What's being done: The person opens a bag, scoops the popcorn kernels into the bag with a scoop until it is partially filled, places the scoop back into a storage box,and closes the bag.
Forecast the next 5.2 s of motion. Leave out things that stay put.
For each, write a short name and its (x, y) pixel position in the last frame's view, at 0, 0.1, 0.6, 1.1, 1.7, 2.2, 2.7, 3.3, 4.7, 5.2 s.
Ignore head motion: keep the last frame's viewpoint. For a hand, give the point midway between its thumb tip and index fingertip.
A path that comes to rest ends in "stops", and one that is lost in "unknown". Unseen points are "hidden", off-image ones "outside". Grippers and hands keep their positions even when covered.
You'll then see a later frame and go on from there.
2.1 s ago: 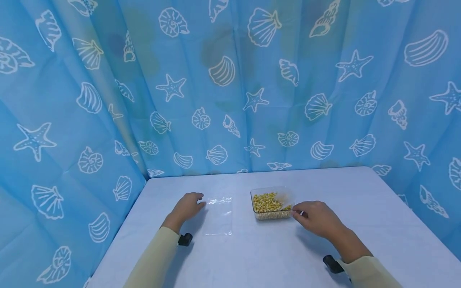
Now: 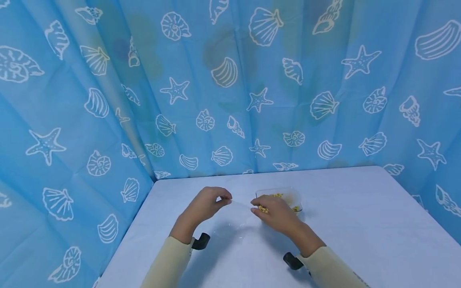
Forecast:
clear plastic zip bag: (237, 220) (237, 219) (240, 216) (240, 214) (240, 212) (243, 209) (243, 210) (245, 210) (249, 211) (250, 212)
left hand: (235, 200) (236, 199) (241, 196) (240, 192) (239, 188) (252, 201) (251, 203) (250, 203) (254, 206) (255, 210)

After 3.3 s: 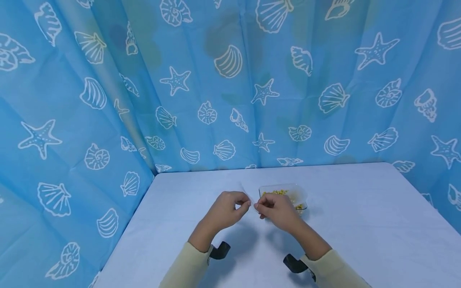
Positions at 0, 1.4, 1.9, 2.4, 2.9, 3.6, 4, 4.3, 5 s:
clear plastic zip bag: (248, 208) (252, 209) (254, 210) stops
left hand: (254, 201) (258, 204) (258, 208) stops
right hand: (258, 205) (257, 209) (259, 209) (258, 214) stops

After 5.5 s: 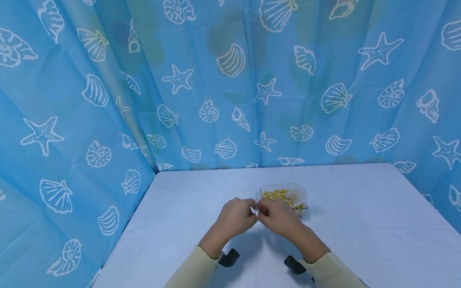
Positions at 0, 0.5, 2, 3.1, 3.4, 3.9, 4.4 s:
left hand: (258, 210) (259, 205) (258, 200) (258, 201) (258, 199) (254, 197) (255, 201)
right hand: (260, 210) (259, 209) (261, 209) (262, 205) (263, 206) (268, 202) (272, 197)

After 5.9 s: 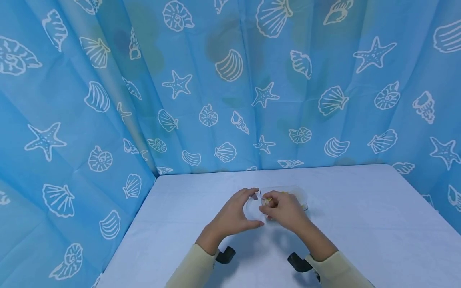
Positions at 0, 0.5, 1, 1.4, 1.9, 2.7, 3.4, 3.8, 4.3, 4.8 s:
clear plastic zip bag: (254, 210) (254, 211) (255, 211) (250, 209) (246, 207) (244, 204) (245, 206) stops
translucent plastic scoop: (300, 195) (300, 195) (300, 195) (300, 195) (300, 195) (298, 196) (297, 191) (295, 190) (292, 192) (288, 196)
left hand: (265, 204) (265, 206) (264, 202) (260, 199) (255, 197) (252, 197) (254, 201) stops
right hand: (264, 200) (262, 203) (266, 198) (276, 185) (314, 174) (312, 176) (320, 166) (314, 164) (308, 168) (305, 175)

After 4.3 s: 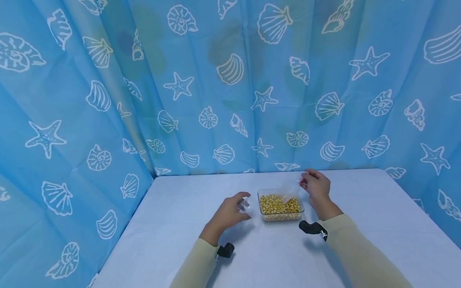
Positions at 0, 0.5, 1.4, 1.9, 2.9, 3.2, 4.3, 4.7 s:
translucent plastic scoop: (290, 194) (286, 198) (285, 198) (282, 195) (277, 193) (276, 192) (273, 192) (273, 191)
right hand: (305, 171) (302, 178) (304, 184) (307, 183) (297, 177) (296, 175) (294, 172) (294, 172)

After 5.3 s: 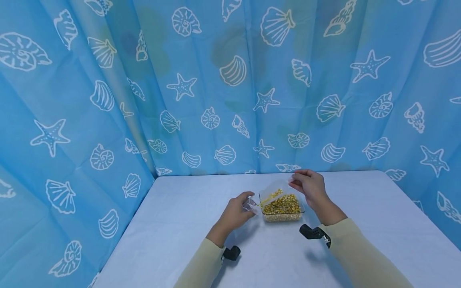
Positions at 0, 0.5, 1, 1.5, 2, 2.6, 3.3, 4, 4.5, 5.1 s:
translucent plastic scoop: (274, 191) (274, 189) (274, 188) (277, 184) (283, 185) (285, 187) (288, 189) (288, 193) (289, 193) (286, 197)
left hand: (257, 200) (257, 199) (256, 198) (255, 194) (255, 193) (261, 195) (255, 188) (258, 194) (259, 196) (259, 199)
right hand: (295, 171) (294, 170) (294, 168) (298, 164) (303, 165) (305, 167) (309, 169) (307, 173) (310, 173) (304, 180)

